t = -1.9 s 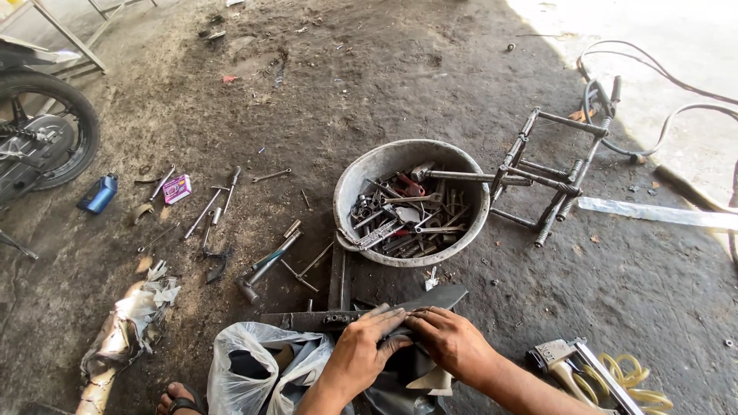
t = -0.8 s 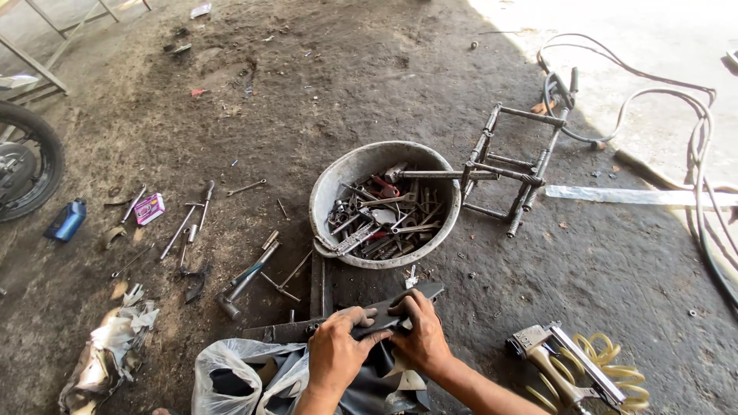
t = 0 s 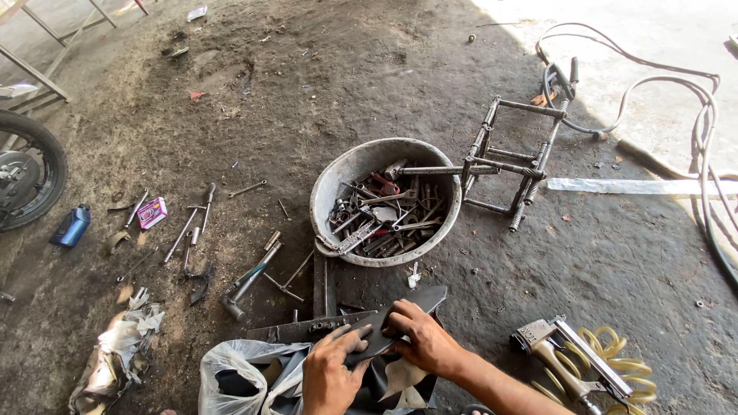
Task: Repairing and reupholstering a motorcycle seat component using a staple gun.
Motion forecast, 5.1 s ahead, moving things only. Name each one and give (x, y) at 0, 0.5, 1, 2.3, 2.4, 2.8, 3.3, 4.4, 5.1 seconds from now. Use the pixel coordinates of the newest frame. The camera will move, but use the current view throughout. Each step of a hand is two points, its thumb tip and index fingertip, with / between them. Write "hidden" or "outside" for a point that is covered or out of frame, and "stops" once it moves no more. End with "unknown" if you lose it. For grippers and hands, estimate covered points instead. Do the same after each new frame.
motorcycle seat with black vinyl cover: (386, 357) (388, 356) (397, 363) (382, 348) (382, 347) (380, 346) (380, 350) (390, 347) (397, 343)
left hand: (370, 357)/(366, 329) (378, 363)/(360, 328) (375, 375)/(372, 344) (369, 330)/(349, 313) (371, 327)/(351, 312) (368, 321)/(343, 306) (359, 332)/(339, 306) (376, 315)/(355, 276) (389, 309)/(369, 284)
right hand: (388, 348)/(389, 333) (385, 348)/(393, 306) (401, 365)/(383, 310) (390, 334)/(377, 298) (389, 328)/(374, 299) (376, 319)/(360, 299) (381, 320)/(363, 304) (380, 316)/(371, 296) (396, 314)/(388, 294)

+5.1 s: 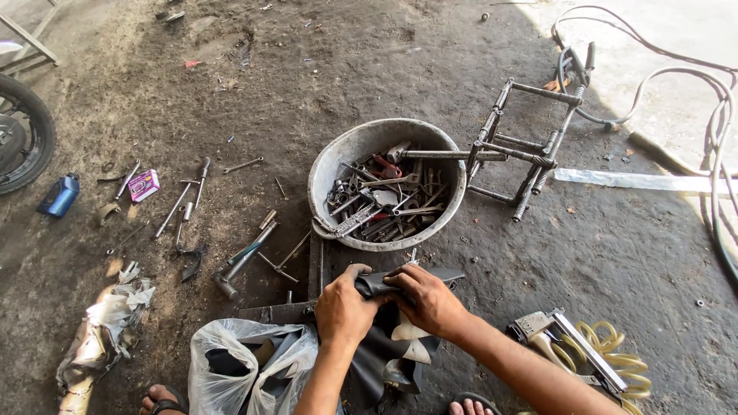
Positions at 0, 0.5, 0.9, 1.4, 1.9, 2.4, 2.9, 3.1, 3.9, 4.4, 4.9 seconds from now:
motorcycle seat with black vinyl cover: (394, 332) (391, 324) (398, 333) (389, 334) (383, 342) (380, 341) (381, 344) (383, 344) (378, 342) stops
pneumatic staple gun with yellow coiled hose: (562, 349) (562, 349) (566, 361) (570, 337) (401, 343) (373, 357) (377, 356) (377, 356) (369, 351) (359, 391) (366, 363)
left hand: (388, 298)/(368, 271) (389, 293)/(358, 265) (395, 295)/(363, 265) (392, 295)/(358, 265) (392, 298)/(356, 263) (368, 294)/(362, 251) (372, 294)/(361, 247) (368, 294)/(357, 244) (368, 291)/(359, 236) (384, 303)/(358, 257) (375, 301)/(351, 246)
right hand: (395, 303)/(388, 282) (525, 322)/(534, 308) (536, 361)/(564, 344) (577, 346)/(577, 308) (453, 322)/(453, 312) (438, 329)/(437, 310) (435, 325)/(435, 307) (436, 323)/(429, 301) (430, 324)/(437, 309) (435, 340)/(428, 312) (434, 321)/(439, 307)

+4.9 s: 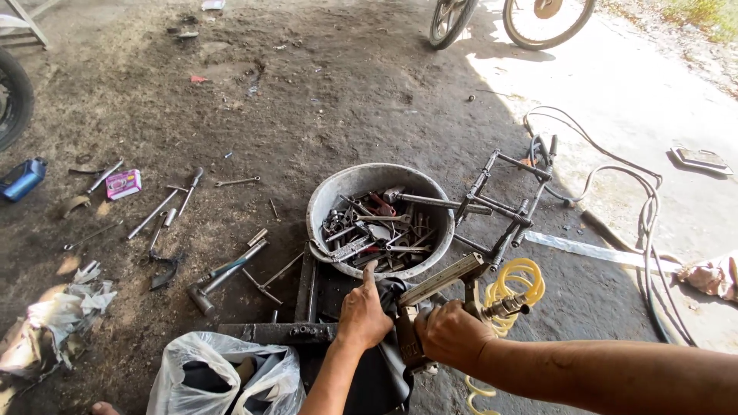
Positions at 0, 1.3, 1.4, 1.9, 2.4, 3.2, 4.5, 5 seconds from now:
motorcycle seat with black vinyl cover: (378, 352) (403, 336) (404, 334) (405, 336) (402, 340) (394, 340) stops
pneumatic staple gun with yellow coiled hose: (441, 309) (515, 346) (516, 347) (512, 349) (465, 297) (454, 297) (457, 301) (444, 293)
left hand: (382, 311)/(366, 258) (395, 303)/(371, 292) (391, 304)/(370, 295) (388, 307)/(370, 296) (397, 298)/(383, 287) (398, 299)/(386, 279) (388, 305)/(373, 278) (388, 308)/(381, 279)
right hand: (434, 334)/(441, 321) (507, 354)/(498, 338) (507, 354)/(498, 339) (503, 356)/(497, 343) (456, 321)/(445, 305) (443, 323)/(443, 309) (447, 331)/(439, 310) (428, 318)/(429, 306)

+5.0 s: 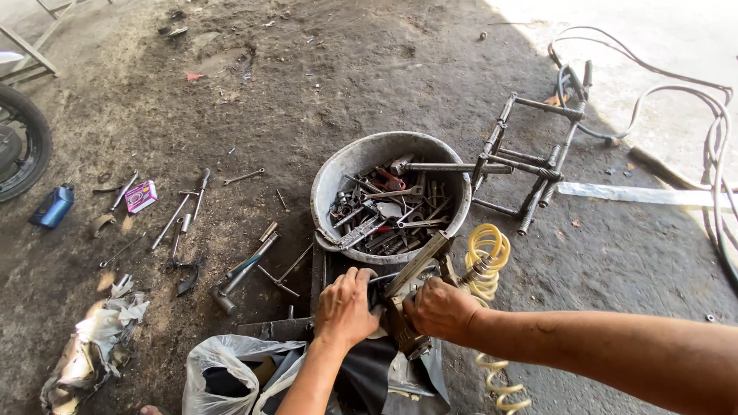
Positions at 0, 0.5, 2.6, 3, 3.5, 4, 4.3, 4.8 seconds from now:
motorcycle seat with black vinyl cover: (386, 348) (385, 352) (416, 334) (411, 349) (404, 346) (414, 373) (423, 378) (427, 381)
pneumatic staple gun with yellow coiled hose: (424, 295) (412, 298) (544, 319) stops
left hand: (377, 308)/(365, 277) (368, 318)/(361, 268) (362, 392)/(331, 362) (409, 355)/(381, 268) (372, 361)/(361, 345) (360, 384)/(349, 373) (396, 371)/(368, 322) (384, 351)/(384, 350)
right hand: (423, 312)/(424, 298) (414, 325)/(410, 307) (436, 316)/(422, 269) (405, 344)/(375, 284) (418, 304)/(414, 297) (410, 335)/(407, 327) (414, 338)/(418, 336) (415, 338)/(420, 340)

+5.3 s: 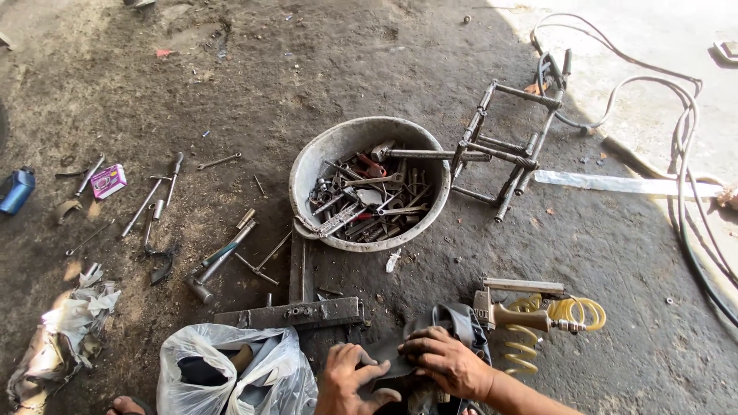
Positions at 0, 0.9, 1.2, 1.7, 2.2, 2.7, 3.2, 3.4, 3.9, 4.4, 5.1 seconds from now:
motorcycle seat with black vinyl cover: (413, 369) (422, 364) (422, 359) (419, 362) (424, 358) (429, 361) (430, 361) (430, 363) (410, 336) (431, 337) (432, 338)
left hand: (397, 394)/(384, 366) (380, 350)/(397, 321) (381, 356)/(395, 321) (377, 348)/(390, 321) (378, 358)/(406, 315) (386, 364)/(407, 327) (400, 376)/(407, 334) (396, 374)/(407, 342) (409, 364)/(411, 334) (431, 411)/(402, 343) (408, 360)/(382, 278)
right hand: (418, 375)/(411, 362) (431, 380)/(416, 360) (435, 340)/(431, 292) (450, 342)/(443, 329) (450, 348)/(450, 342) (470, 357)/(454, 323) (471, 355)/(455, 331) (479, 358)/(463, 337) (472, 335)/(458, 340) (478, 336)/(475, 319) (422, 300)/(423, 283)

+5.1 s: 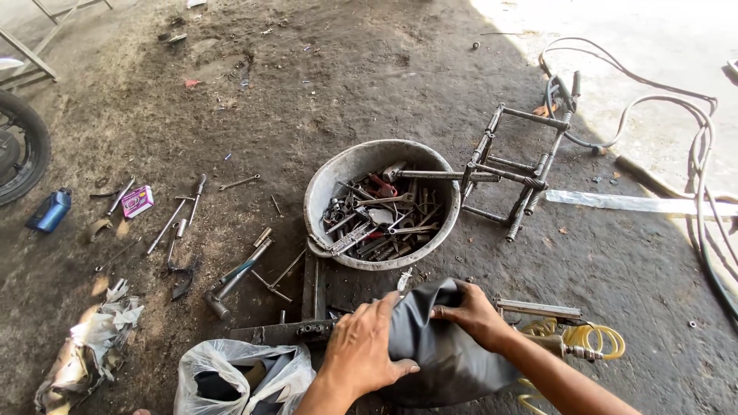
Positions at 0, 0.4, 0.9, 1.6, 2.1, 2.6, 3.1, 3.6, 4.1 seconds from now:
motorcycle seat with black vinyl cover: (438, 352) (412, 353) (407, 353) (394, 351) (393, 357) (390, 361) (388, 356) (388, 351) (382, 354)
left hand: (415, 372)/(389, 292) (390, 333)/(350, 302) (376, 321)/(337, 331) (347, 335)/(317, 329) (346, 334)/(336, 311) (386, 358)/(336, 325) (362, 308)/(335, 322) (368, 317)/(345, 292) (362, 308)/(336, 311)
right hand: (429, 314)/(430, 298) (395, 293)/(400, 283) (372, 289)/(378, 287) (361, 285)/(371, 288) (351, 306)/(355, 309) (362, 307)/(375, 312) (367, 325)/(377, 314) (372, 298)/(379, 303) (368, 301)/(376, 302)

